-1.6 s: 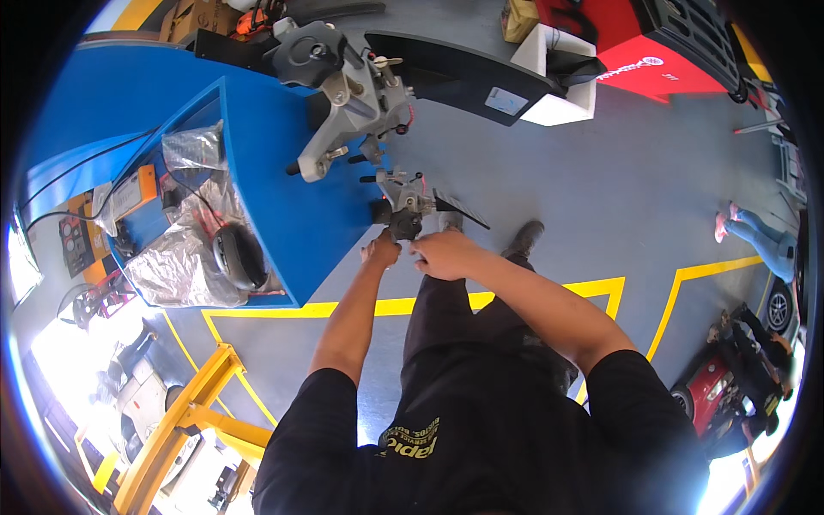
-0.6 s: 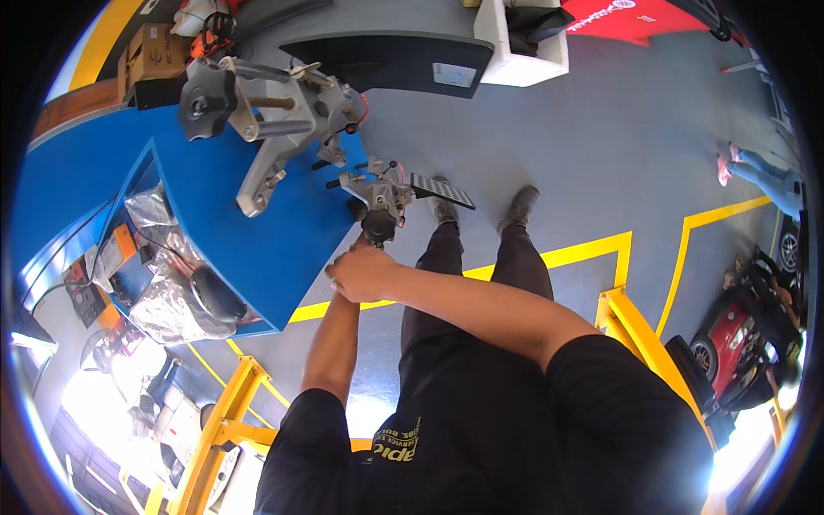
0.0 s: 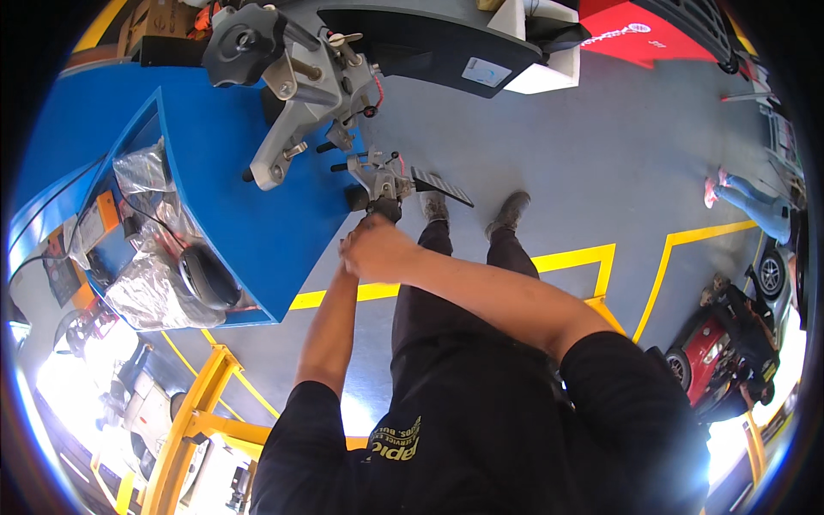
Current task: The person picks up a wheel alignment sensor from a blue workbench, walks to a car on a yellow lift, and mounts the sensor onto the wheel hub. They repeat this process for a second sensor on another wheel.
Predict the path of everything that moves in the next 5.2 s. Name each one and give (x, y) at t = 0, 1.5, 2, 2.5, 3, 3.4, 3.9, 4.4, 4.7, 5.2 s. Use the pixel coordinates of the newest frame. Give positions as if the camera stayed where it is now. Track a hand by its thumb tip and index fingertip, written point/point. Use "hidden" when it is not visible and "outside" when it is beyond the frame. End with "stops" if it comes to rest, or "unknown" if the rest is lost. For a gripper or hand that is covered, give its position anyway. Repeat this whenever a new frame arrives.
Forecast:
gray wheel alignment clamp with target plate: (384, 184) (381, 185) (377, 190) (405, 190) (505, 199) (642, 260) (682, 329) (662, 378) (647, 401) (604, 419)
black rubber pin cap: hidden hidden hidden hidden hidden hidden hidden (606, 407) (568, 422) (486, 443)
black rubber pin cap: (339, 167) (333, 170) (318, 175) (367, 161) (468, 146) (657, 169) (725, 264) (701, 331) (703, 356) (700, 385)
black rubber pin cap: hidden hidden hidden hidden hidden hidden hidden (665, 335) (634, 362) (552, 373)
black rubber pin cap: hidden hidden hidden hidden hidden hidden hidden (719, 298) (711, 326) (672, 348)
left hand: (380, 234)/(369, 220) (380, 229)/(365, 221) (367, 232)/(361, 222) (394, 234)/(388, 212) (479, 252)/(484, 227) (571, 315)/(566, 263) (630, 382)/(633, 335) (619, 429)/(607, 385) (565, 446)/(567, 406) (485, 457)/(487, 437)
right hand: (356, 272)/(355, 255) (394, 251)/(388, 235) (477, 260)/(473, 250) (473, 264)/(469, 254) (523, 255)/(543, 192) (666, 331)/(680, 216) (678, 365)/(697, 290) (647, 412)/(683, 327) (633, 425)/(687, 348) (610, 454)/(682, 361)

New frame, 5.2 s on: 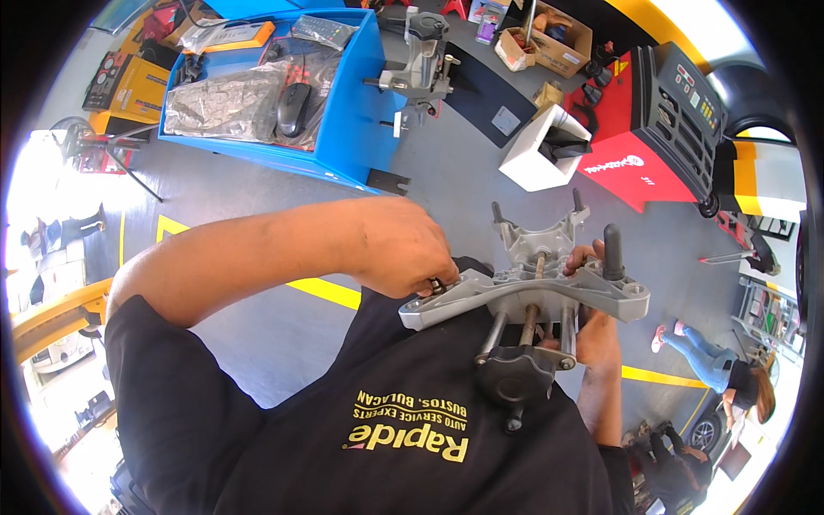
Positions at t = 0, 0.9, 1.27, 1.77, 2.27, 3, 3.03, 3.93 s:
gray wheel alignment clamp with target plate: (534, 296) (535, 298) (541, 303) (543, 302) (538, 295) (556, 303) (556, 304) (544, 289)
black rubber pin cap: (429, 278) (429, 274) (429, 245) (442, 247) (428, 241) hidden hidden hidden
black rubber pin cap: (613, 251) (606, 252) (614, 257) (622, 253) (613, 240) (594, 234) (594, 236) (504, 126)
black rubber pin cap: (497, 211) (509, 217) (515, 222) (502, 219) (494, 218) hidden hidden (512, 210)
black rubber pin cap: (578, 200) (587, 206) (593, 213) (580, 204) (571, 201) (622, 215) (623, 214) (589, 189)
left hand: (423, 291)/(429, 279) (425, 295)/(430, 278) (443, 271)/(439, 257) (453, 274)/(447, 265) (446, 270)/(446, 251) (604, 268)/(592, 244) (604, 269)/(593, 245) (506, 107)/(509, 119)
right hand: (539, 359)/(594, 240) (537, 356)/(588, 242) (541, 348)/(586, 265) (551, 352)/(585, 261) (543, 347)/(584, 252) (582, 378)/(583, 289) (595, 370)/(584, 285) (647, 344)/(603, 249)

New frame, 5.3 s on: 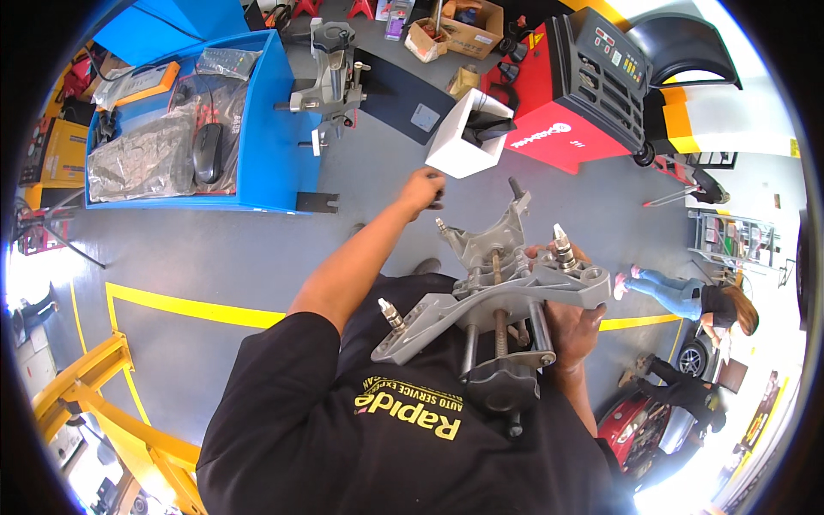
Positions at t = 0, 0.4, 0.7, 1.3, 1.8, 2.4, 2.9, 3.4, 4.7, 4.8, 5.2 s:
gray wheel alignment clamp with target plate: (500, 299) (503, 300) (504, 303) (498, 285) (489, 281) (488, 284) (492, 290) (492, 290) (494, 288) stops
black rubber pin cap: (515, 188) (511, 185) (507, 185) (270, 117) hidden hidden hidden hidden hidden hidden hidden
left hand: (448, 182)/(448, 182) (525, 180)/(520, 186) (520, 175)/(515, 184) (275, 91)/(274, 83) (236, 76)/(222, 70) (235, 75)/(219, 63) (227, 87)/(219, 61) (232, 89)/(225, 62) (201, 66)/(200, 55) (195, 84)/(191, 69) (203, 100)/(192, 85)
right hand: (601, 301)/(557, 248) (579, 298)/(570, 269) (592, 304)/(566, 267) (612, 278)/(563, 241) (611, 271)/(555, 230) (585, 260)/(551, 242) (576, 263)/(552, 246) (577, 266)/(552, 245) (580, 267)/(553, 247) (567, 261)/(554, 246) (564, 258)/(559, 233)

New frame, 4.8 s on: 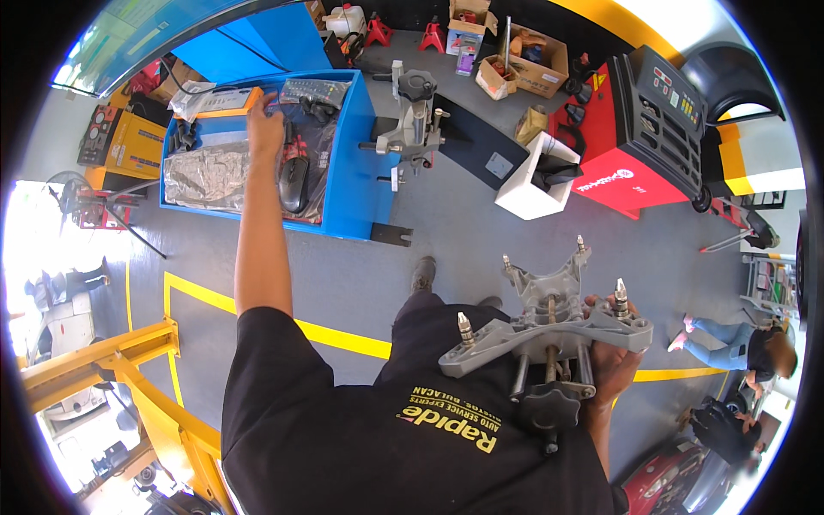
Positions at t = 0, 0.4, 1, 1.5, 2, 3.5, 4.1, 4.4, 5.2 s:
gray wheel alignment clamp with target plate: (551, 337) (551, 334) (561, 326) (628, 355) (696, 384) outside outside outside outside
left hand: (279, 111)/(274, 95) (288, 127)/(276, 111) (304, 147)/(287, 125) (573, 341)/(606, 316) (681, 366)/(691, 349) outside outside outside outside
right hand: (616, 320)/(607, 304) (614, 317)/(613, 293) (634, 338)/(617, 303) (674, 387)/(664, 347) (717, 414)/(717, 389) outside outside outside outside

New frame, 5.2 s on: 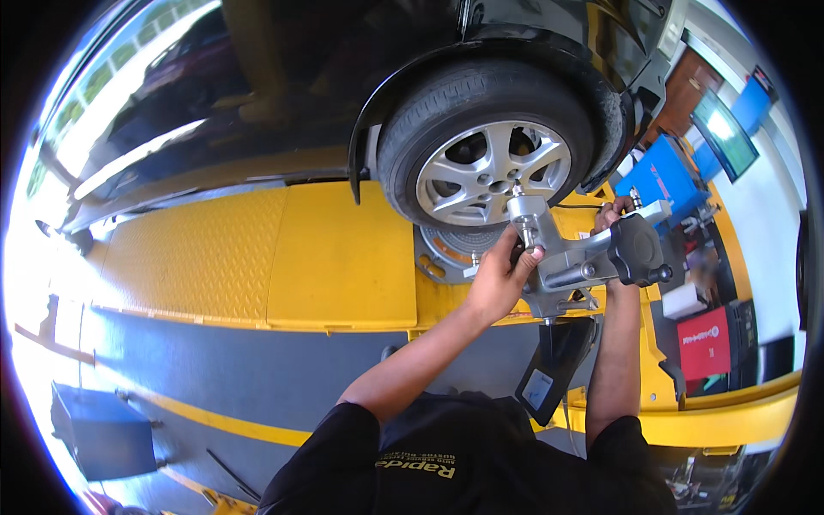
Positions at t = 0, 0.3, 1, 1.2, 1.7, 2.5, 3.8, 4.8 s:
gray wheel alignment clamp with target plate: (566, 257) (548, 219) (560, 220) (563, 223) (556, 212) (547, 191) (532, 193) (520, 179)
left hand: (541, 250)/(525, 225) (518, 211)/(505, 193) (536, 211)/(518, 186) (548, 215)/(528, 188) (535, 196)/(515, 176) (520, 186)/(501, 175) (531, 181)/(500, 152) (550, 139)/(510, 105)
right hand: (610, 215)/(615, 210) (583, 184)/(589, 183) (591, 183)/(591, 185) (595, 181)/(597, 186) (586, 173)/(585, 173) (577, 157)/(576, 157) (567, 152)/(569, 157) (523, 146)/(521, 139)

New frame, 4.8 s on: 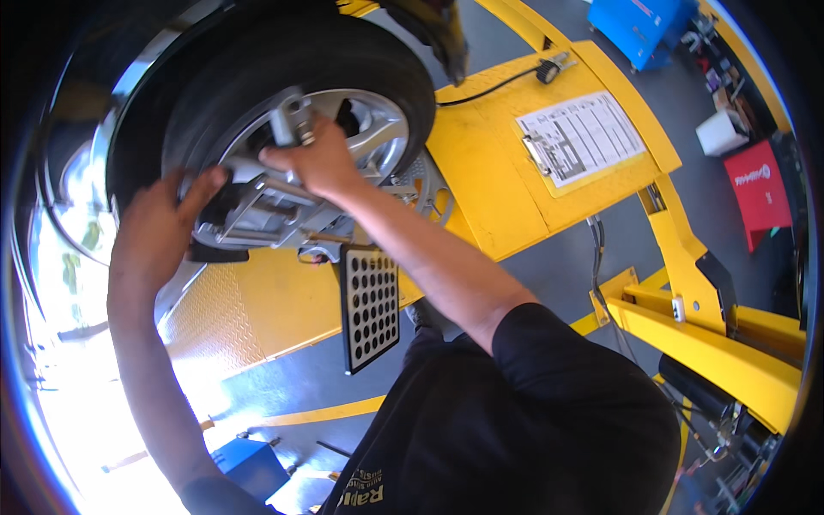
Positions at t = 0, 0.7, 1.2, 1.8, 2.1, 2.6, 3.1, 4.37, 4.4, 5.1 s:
gray wheel alignment clamp with target plate: (277, 206) (274, 209) (276, 207) (274, 207) (287, 204) (285, 202) (292, 210) (350, 200) (350, 196) (319, 205)
left hand: (225, 182)/(192, 171) (209, 221)/(204, 186) (204, 221)/(206, 177) (204, 238)/(225, 173) (237, 189)/(219, 174) (245, 185)/(195, 146) (229, 159)/(218, 138) (231, 137)/(221, 131) (228, 137)/(222, 132) (212, 136)/(214, 142)
right hand: (265, 157)/(288, 123) (262, 163)/(282, 128) (263, 162)/(281, 128) (265, 160)/(282, 129) (264, 161)/(281, 127) (271, 153)/(283, 126) (285, 143)/(291, 129) (321, 105)/(327, 95) (316, 106)/(323, 97) (304, 119)/(306, 108)

